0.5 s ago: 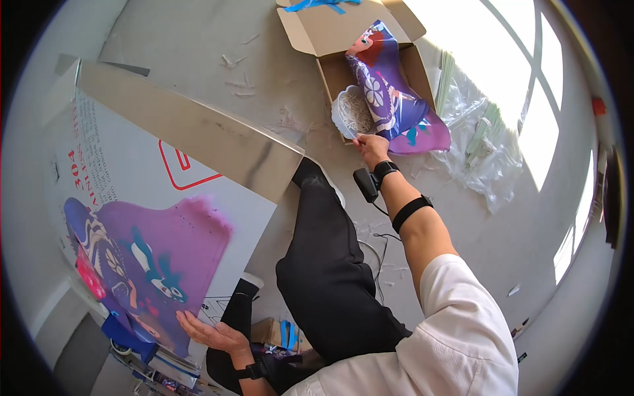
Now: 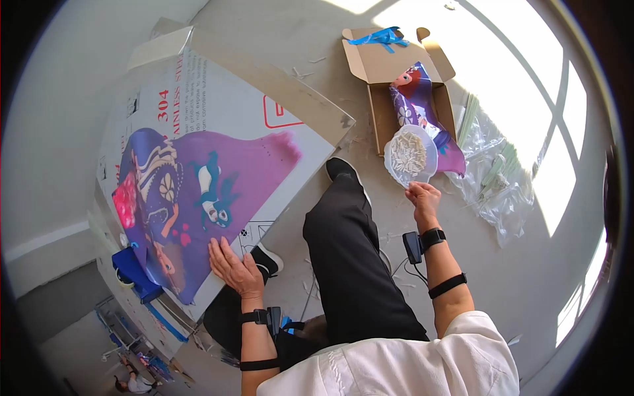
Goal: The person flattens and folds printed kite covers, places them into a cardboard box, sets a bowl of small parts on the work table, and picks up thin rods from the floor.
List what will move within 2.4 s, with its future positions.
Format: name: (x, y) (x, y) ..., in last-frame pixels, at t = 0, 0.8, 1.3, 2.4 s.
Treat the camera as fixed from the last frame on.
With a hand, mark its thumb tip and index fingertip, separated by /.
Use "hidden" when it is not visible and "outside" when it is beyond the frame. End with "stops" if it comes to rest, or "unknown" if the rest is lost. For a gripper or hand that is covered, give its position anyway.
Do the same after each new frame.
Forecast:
translucent plastic bowl of small white parts: (410, 155) (204, 211) stops
left hand: (247, 252)/(220, 238) (269, 349)/(255, 339) (291, 370)/(280, 360) (387, 302)/(393, 285)
right hand: (411, 181)/(411, 182) (232, 224)/(237, 229) (295, 223)/(301, 226) (494, 249)/(494, 252)

